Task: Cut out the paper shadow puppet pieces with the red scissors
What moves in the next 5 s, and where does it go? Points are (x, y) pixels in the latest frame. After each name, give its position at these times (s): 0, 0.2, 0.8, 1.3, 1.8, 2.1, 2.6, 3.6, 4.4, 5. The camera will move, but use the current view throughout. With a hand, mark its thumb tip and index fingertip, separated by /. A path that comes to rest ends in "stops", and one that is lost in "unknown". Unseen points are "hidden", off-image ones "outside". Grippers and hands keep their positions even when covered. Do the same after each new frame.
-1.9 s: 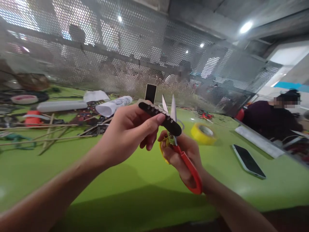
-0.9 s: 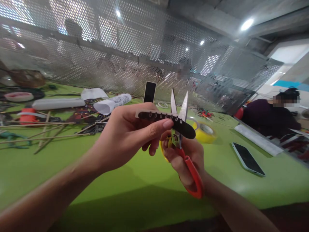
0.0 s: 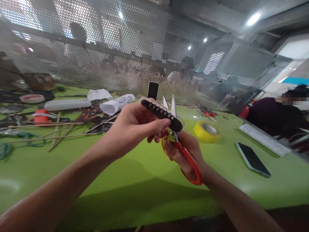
scissors with red and yellow handles: (175, 140) (172, 140) (169, 148) (181, 144) (179, 133) (171, 139) (162, 136) (161, 139) (162, 146) (161, 152)
black oblong paper puppet piece: (162, 114) (156, 112) (138, 112) (134, 116) (143, 129) (142, 132) (145, 138) (142, 136) (130, 123) (131, 123)
left hand: (177, 124)/(168, 127) (167, 121)/(159, 122) (143, 108)/(145, 110) (140, 115)/(141, 114) (150, 130)/(150, 129) (148, 134)/(147, 132) (151, 142)/(149, 142) (146, 141)/(146, 142) (142, 126)/(142, 130) (138, 128)/(139, 138)
right hand: (163, 146)/(161, 143) (162, 147)/(158, 142) (157, 149)/(157, 153) (172, 142)/(163, 143) (172, 131)/(165, 138) (165, 139)/(164, 146) (152, 138)/(155, 139) (151, 146)/(153, 144) (152, 151)/(152, 154) (148, 151)/(155, 153)

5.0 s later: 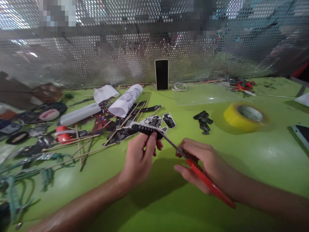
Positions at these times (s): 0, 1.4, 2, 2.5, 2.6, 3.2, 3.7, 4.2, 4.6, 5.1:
scissors with red and yellow handles: (191, 164) (188, 151) (195, 162) (198, 156) (201, 152) (198, 158) (196, 145) (196, 154) (199, 152) (197, 148)
black oblong paper puppet piece: (147, 130) (153, 130) (156, 130) (140, 116) (144, 117) (146, 126) (166, 139) (171, 148) (173, 149) (170, 151)
left hand: (156, 135)/(160, 147) (159, 139)/(160, 153) (163, 137)/(149, 159) (148, 122)/(145, 137) (151, 123)/(147, 139) (158, 129)/(161, 143) (173, 147)/(168, 161) (175, 160)/(169, 175) (177, 162)/(171, 176) (178, 162)/(179, 173)
right hand: (175, 163)/(183, 164) (180, 149)/(184, 144) (179, 173)/(181, 165) (189, 180)/(183, 161) (194, 173)/(185, 158) (190, 169)/(181, 163) (181, 155)/(181, 144) (182, 165)/(185, 161) (183, 161)/(190, 161) (184, 157)/(190, 158)

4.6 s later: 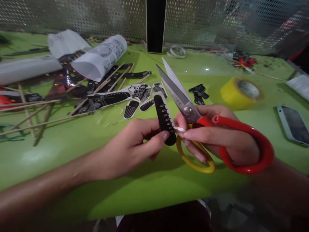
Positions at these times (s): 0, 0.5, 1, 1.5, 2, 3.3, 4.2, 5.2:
scissors with red and yellow handles: (199, 121) (198, 117) (190, 120) (185, 123) (198, 114) (180, 122) (187, 119) (190, 124)
black oblong paper puppet piece: (165, 119) (160, 122) (163, 127) (154, 125) (147, 124) (136, 111) (140, 116) (126, 110)
left hand: (168, 134)/(160, 150) (169, 134)/(169, 146) (159, 131)/(171, 134) (159, 129)/(172, 128) (163, 120)/(154, 122) (163, 104)/(144, 119) (157, 111)/(154, 124) (160, 110)/(159, 124)
right hand: (177, 132)/(185, 133) (179, 128)/(186, 129) (174, 130)/(177, 132) (171, 131)/(175, 137) (172, 118)/(183, 115) (182, 124)/(178, 119) (182, 118)/(184, 113) (172, 127)/(183, 106)

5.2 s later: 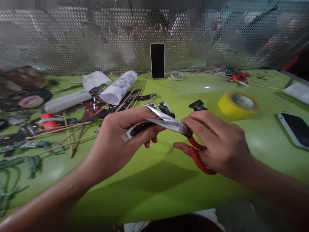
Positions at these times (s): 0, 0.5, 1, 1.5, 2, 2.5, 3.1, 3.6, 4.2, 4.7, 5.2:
scissors with red and yellow handles: (188, 135) (188, 143) (189, 147) (188, 145) (187, 137) (189, 140) (192, 151) (190, 148) (189, 144) (188, 145) (188, 147)
black oblong paper puppet piece: (141, 128) (146, 127) (146, 128) (145, 126) (143, 130) (144, 133) (149, 132) (147, 131) (143, 140) stops
left hand: (164, 126)/(163, 136) (174, 135)/(165, 140) (172, 134)/(162, 151) (166, 124)/(161, 139) (164, 128)/(164, 140) (169, 136)/(165, 150) (170, 139)/(159, 152) (171, 136)/(163, 153) (169, 143)/(173, 153) (169, 144)/(170, 155) (168, 140)/(156, 163)
right hand: (175, 138)/(182, 121) (167, 158)/(174, 137) (175, 169)/(174, 149) (167, 153)/(177, 145) (174, 142)/(177, 128) (173, 146)/(178, 127) (166, 167)/(175, 149) (168, 162)/(176, 144) (167, 160)/(175, 132) (166, 161)/(175, 134) (166, 164)/(176, 139)

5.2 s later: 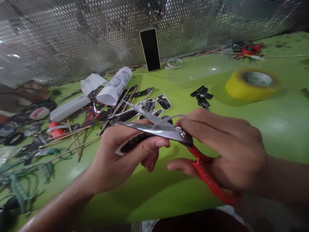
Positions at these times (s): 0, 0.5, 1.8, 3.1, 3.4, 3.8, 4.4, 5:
scissors with red and yellow handles: (189, 142) (201, 127) (200, 119) (196, 125) (196, 127) (196, 128) stops
black oblong paper puppet piece: (137, 140) (149, 133) (169, 125) (162, 119) (164, 120) stops
left hand: (164, 136)/(153, 164) (171, 135)/(154, 159) (171, 127)/(169, 124) (156, 127)/(165, 119) (156, 125)/(166, 127) (154, 128)/(161, 128) (159, 126)/(161, 132) (155, 127)/(161, 135)
right hand: (164, 163)/(173, 135) (177, 128)/(184, 125) (185, 129)/(188, 127) (181, 130)/(185, 113) (183, 128)/(184, 114) (183, 131)/(184, 110) (178, 134)/(182, 114) (179, 137)/(182, 119)

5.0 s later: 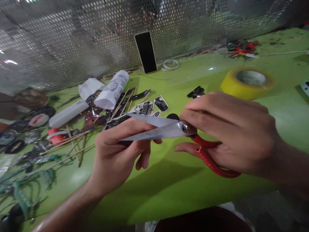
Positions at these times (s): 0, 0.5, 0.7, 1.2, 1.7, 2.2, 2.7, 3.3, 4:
scissors with red and yellow handles: (191, 132) (193, 131) (194, 128) (208, 112) (185, 133) (183, 142) (183, 147) (181, 154) (181, 158)
black oblong paper puppet piece: (160, 125) (161, 126) (160, 130) (164, 133) (161, 127) (148, 119) (151, 124) (152, 128) (155, 130)
left hand: (152, 131)/(157, 139) (151, 131)/(156, 135) (153, 129)/(157, 134) (162, 133)/(160, 131) (171, 135)/(169, 138) (158, 124)/(154, 140) (169, 133)/(151, 151) (173, 135)/(155, 155) (171, 132)/(162, 158)
right hand: (175, 140)/(178, 122) (178, 138)/(178, 121) (179, 131)/(182, 118) (184, 117)/(187, 120) (163, 143)/(172, 137) (166, 181)/(164, 137) (171, 197)/(161, 143) (169, 202)/(160, 146) (165, 218)/(172, 163)

